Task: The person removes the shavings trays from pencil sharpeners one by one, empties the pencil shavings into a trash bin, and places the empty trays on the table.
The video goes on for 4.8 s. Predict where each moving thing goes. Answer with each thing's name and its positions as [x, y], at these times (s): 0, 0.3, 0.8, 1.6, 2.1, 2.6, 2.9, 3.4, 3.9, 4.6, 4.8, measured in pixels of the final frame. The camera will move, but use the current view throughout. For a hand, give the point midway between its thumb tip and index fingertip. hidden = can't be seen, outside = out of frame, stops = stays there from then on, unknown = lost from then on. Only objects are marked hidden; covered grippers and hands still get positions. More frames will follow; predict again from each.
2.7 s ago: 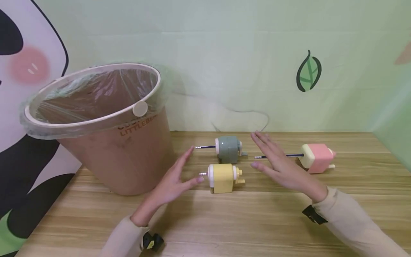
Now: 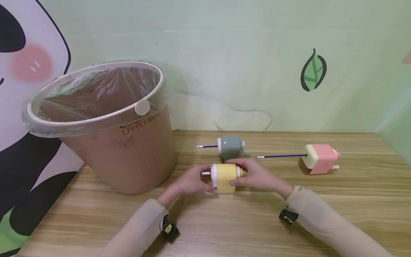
clear yellow shavings tray: hidden hidden hidden hidden hidden hidden hidden [216, 185] [210, 182] [203, 187] [201, 189]
left hand: [214, 177] [215, 177] [216, 176] [216, 179] [215, 180] [215, 179] [215, 180] [213, 180] [202, 178] [194, 182] [193, 184]

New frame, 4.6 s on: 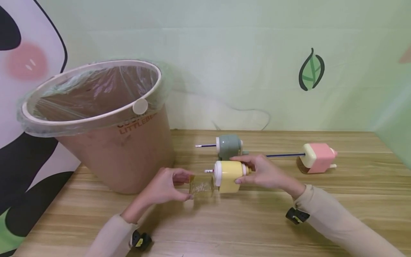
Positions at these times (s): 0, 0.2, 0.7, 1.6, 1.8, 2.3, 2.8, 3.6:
clear yellow shavings tray: [202, 186] [200, 188] [198, 191] [196, 191] [194, 188] [188, 175] [180, 157] [134, 119]
left hand: [193, 182] [192, 183] [190, 186] [188, 186] [185, 183] [179, 172] [170, 157] [124, 122]

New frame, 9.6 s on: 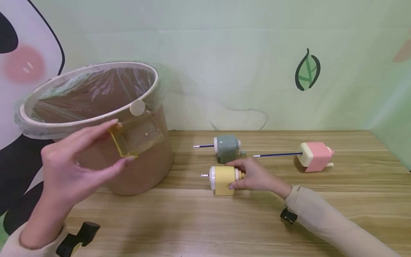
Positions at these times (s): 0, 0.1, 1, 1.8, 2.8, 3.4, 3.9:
clear yellow shavings tray: hidden [142, 139] [187, 180] [199, 193] [203, 202] stops

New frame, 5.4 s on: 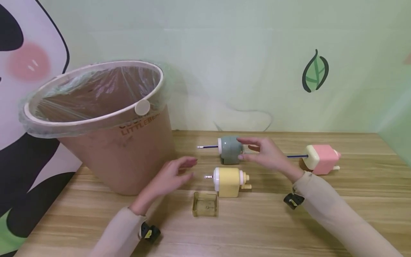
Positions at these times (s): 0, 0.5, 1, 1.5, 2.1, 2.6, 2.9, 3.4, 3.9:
gray-green pencil sharpener: [231, 149] [231, 149] [231, 149] [230, 149] [229, 146] [231, 145] [232, 144] [236, 142] [236, 141]
left hand: [195, 164] [202, 158] [211, 156] [216, 153] [220, 150] [221, 150] [221, 150] [216, 148] [208, 147]
right hand: [234, 147] [234, 139] [231, 141] [230, 142] [228, 140] [231, 138] [232, 137] [235, 134] [236, 134]

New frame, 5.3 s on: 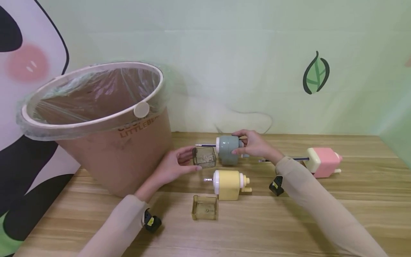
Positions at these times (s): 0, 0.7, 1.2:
clear gray shavings tray: [205, 157] [205, 153] [209, 142]
left hand: [196, 155] [197, 152] [200, 141]

